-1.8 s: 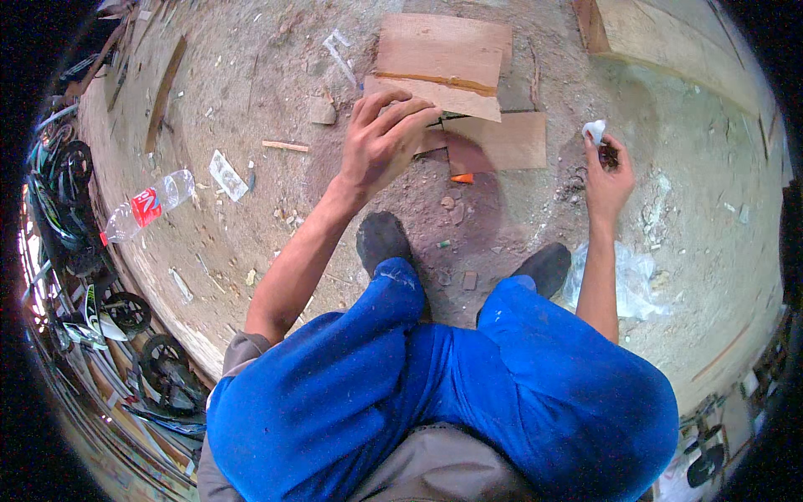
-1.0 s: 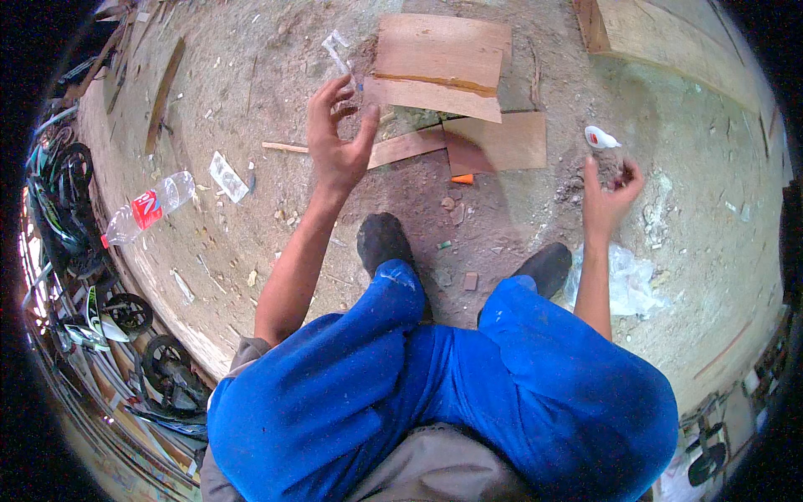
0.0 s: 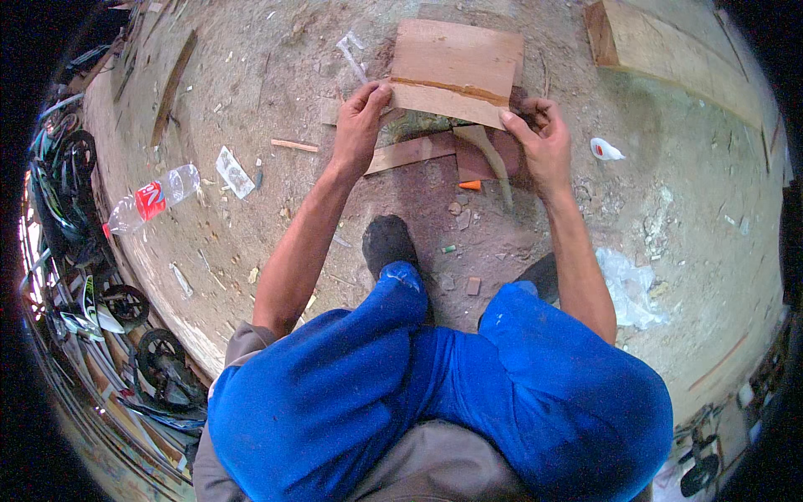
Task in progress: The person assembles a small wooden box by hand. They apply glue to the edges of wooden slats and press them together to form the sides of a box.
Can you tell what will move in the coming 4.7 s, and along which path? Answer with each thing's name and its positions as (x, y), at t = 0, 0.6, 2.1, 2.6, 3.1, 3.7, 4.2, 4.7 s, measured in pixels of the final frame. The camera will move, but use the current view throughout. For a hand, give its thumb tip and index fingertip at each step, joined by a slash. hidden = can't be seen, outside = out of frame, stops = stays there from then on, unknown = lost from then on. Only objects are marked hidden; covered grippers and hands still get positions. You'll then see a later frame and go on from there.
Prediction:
small wooden box: (454, 72) (452, 73) (440, 22) (445, 23) (443, 21) (458, 37) (453, 38) outside
left hand: (384, 85)/(398, 84) (375, 66)/(397, 81) (404, 6)/(390, 12) (409, 11)/(394, 12) (404, 14)/(394, 13) (416, 35)/(396, 11) (416, 16)/(398, 2) (334, 7)/(334, 12)
right hand: (507, 113)/(519, 105) (524, 97)/(537, 89) (495, 41)/(508, 16) (499, 49)/(506, 28) (498, 50)/(504, 26) (514, 74)/(527, 59) (531, 102)/(544, 81) (555, 172)/(563, 155)

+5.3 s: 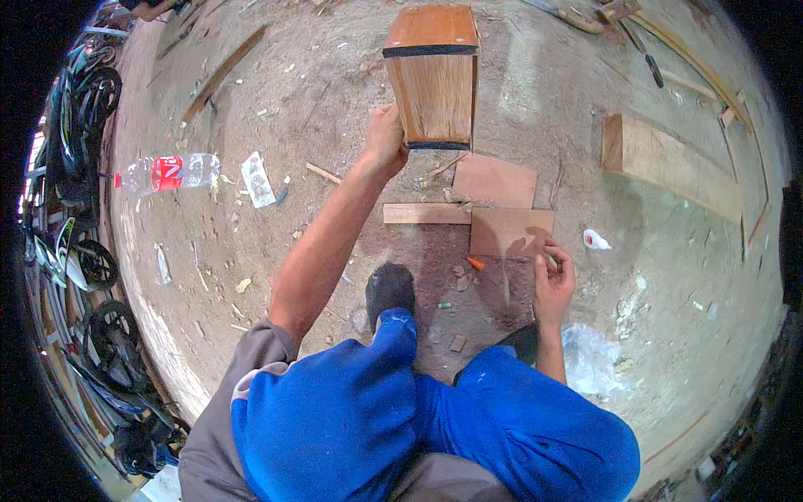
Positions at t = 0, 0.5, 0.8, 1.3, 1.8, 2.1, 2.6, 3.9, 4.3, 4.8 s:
small wooden box: (434, 80) (469, 113) (487, 132) (491, 134) (486, 128) (485, 117) (485, 121) (493, 122) stops
white glue bottle: (596, 240) (596, 240) (596, 240) (596, 240) (593, 237) (592, 240) (585, 242) (553, 220) (544, 194) (557, 174)
left hand: (407, 90)/(425, 98) (433, 126)/(445, 138) (440, 132)/(450, 144) (440, 126)/(442, 139) (438, 110)/(426, 122) (447, 100)/(432, 112) (452, 111)/(436, 109) (486, 159)/(485, 147) (491, 142)/(488, 128) (484, 106)/(477, 99)
right hand: (542, 259)/(549, 250) (533, 250)/(540, 242) (547, 260)/(557, 256) (579, 251)/(601, 250) (585, 238)/(593, 239) (583, 242)/(591, 244) (577, 244)/(586, 245) (543, 230)/(553, 222) (537, 203)/(547, 193) (554, 180)/(563, 171)

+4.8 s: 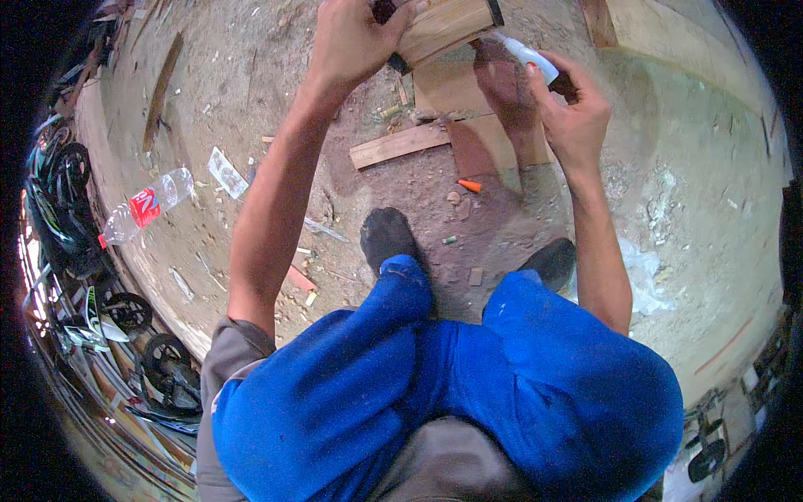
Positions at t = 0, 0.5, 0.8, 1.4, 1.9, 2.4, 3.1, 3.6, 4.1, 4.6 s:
white glue bottle: (531, 59) (529, 59) (528, 70) (516, 73) (514, 74) (472, 92) (474, 88) (471, 91) (520, 72) (517, 72)
left hand: (412, 6)/(404, 2) (435, 21)/(423, 18) (458, 57)/(449, 43) (458, 60)/(448, 45) (456, 59)/(448, 47) (459, 60)/(449, 47) (453, 60)/(445, 46) (462, 56)/(452, 40) (465, 54)/(458, 37) (457, 62)/(445, 46)
right hand: (535, 69)/(544, 57) (536, 65)/(544, 52) (532, 81)/(538, 66) (518, 85)/(528, 71) (517, 82)/(525, 69) (466, 103)/(483, 88) (472, 101)/(485, 87) (465, 102)/(478, 92) (520, 78)/(529, 66) (516, 80)/(524, 69)

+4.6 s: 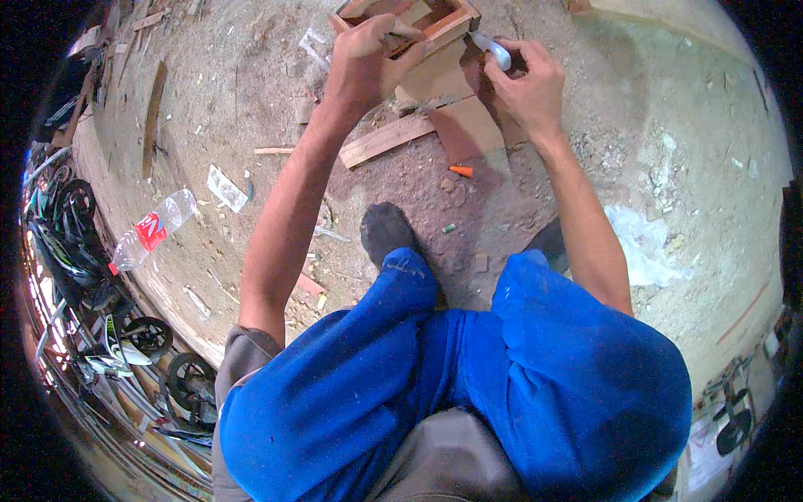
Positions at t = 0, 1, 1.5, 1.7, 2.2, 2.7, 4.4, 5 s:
small wooden box: (412, 25) (407, 18) (404, 20) (404, 20) (403, 6) outside (468, 123) (465, 119)
white glue bottle: (493, 50) (502, 50) (573, 75) (582, 99) (555, 112) (560, 94) (610, 97) (567, 122)
left hand: (429, 49)/(414, 35) (429, 46)/(417, 31) (460, 113)/(460, 97) (463, 131)/(469, 108) (409, 42)/(399, 25) outside (395, 119)/(421, 115) (393, 118)/(421, 114)
right hand: (493, 59)/(500, 46) (505, 58)/(513, 46) (580, 91)/(583, 80) (580, 112)/(585, 98) (544, 120)/(544, 107) (548, 95)/(556, 90) (571, 66)/(580, 51) (542, 92)/(549, 80)

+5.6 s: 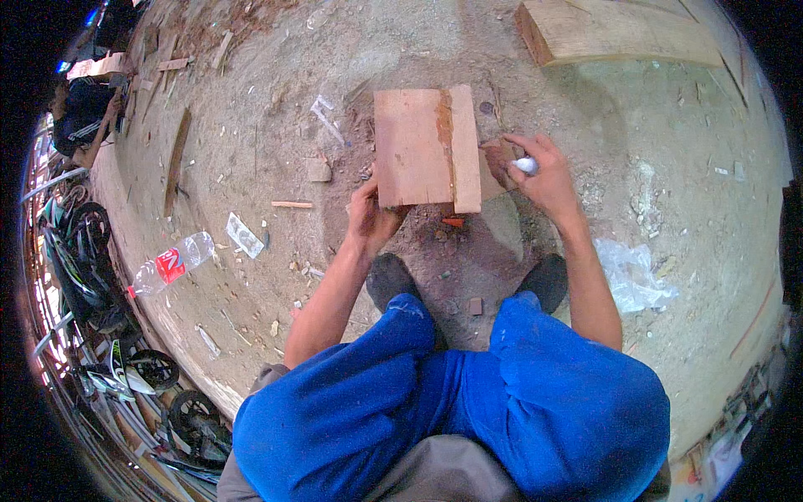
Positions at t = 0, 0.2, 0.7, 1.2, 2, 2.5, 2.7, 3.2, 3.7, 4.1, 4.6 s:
small wooden box: (427, 148) (416, 132) (421, 114) (404, 105) (396, 96) stops
white glue bottle: (526, 164) (504, 167) (580, 172) (507, 118) (483, 111) (489, 100) (488, 103) (477, 121) (474, 121) (481, 118) (524, 118)
thin rectangular plywood panel: (494, 167) (474, 179) (510, 181) (417, 157) (365, 162) (369, 145) (369, 146) stops
left hand: (380, 172)/(401, 162) (374, 159)/(395, 147) (381, 137)/(402, 129) (372, 144)/(377, 141) (381, 156)/(375, 153) (378, 143)/(374, 143) (377, 142)/(374, 142) (378, 145)/(372, 144) (383, 153)/(376, 128) (429, 172)/(422, 130) (443, 181)/(428, 128)
right hand: (509, 164)/(512, 137) (497, 175)/(494, 140) (557, 184)/(564, 178) (477, 129)/(483, 128) (446, 114)/(468, 92) (452, 107)/(471, 94) (454, 104)/(472, 96) (454, 131)/(470, 133) (452, 131)/(469, 131) (457, 128)/(473, 122) (511, 130)/(506, 108)

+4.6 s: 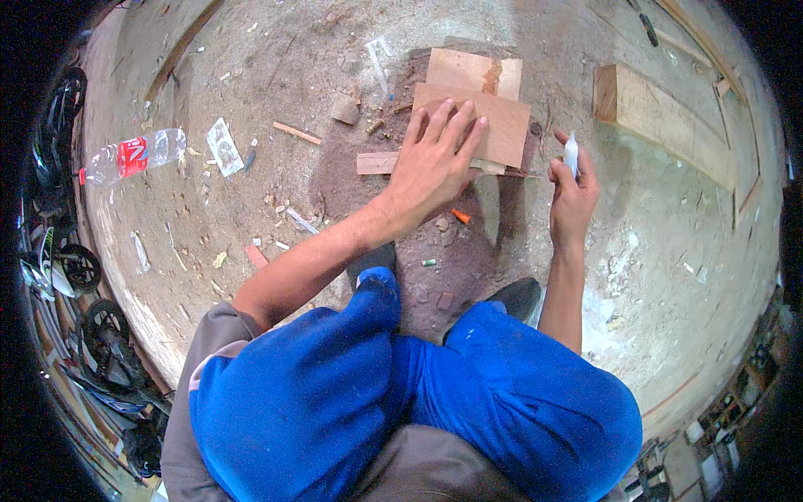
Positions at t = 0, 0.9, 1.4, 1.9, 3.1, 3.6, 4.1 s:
white glue bottle: (571, 156) (558, 151) (538, 121) (587, 171) (578, 177) stops
left hand: (471, 174)/(488, 121) (484, 180)/(501, 134) (482, 177)/(496, 130) (480, 177)/(489, 139) stops
right hand: (554, 159)/(558, 139) (556, 165)/(564, 147) (542, 137)/(548, 122) (579, 178)/(584, 168) (570, 186)/(593, 187) (487, 195)/(511, 158) (490, 205)/(511, 158)

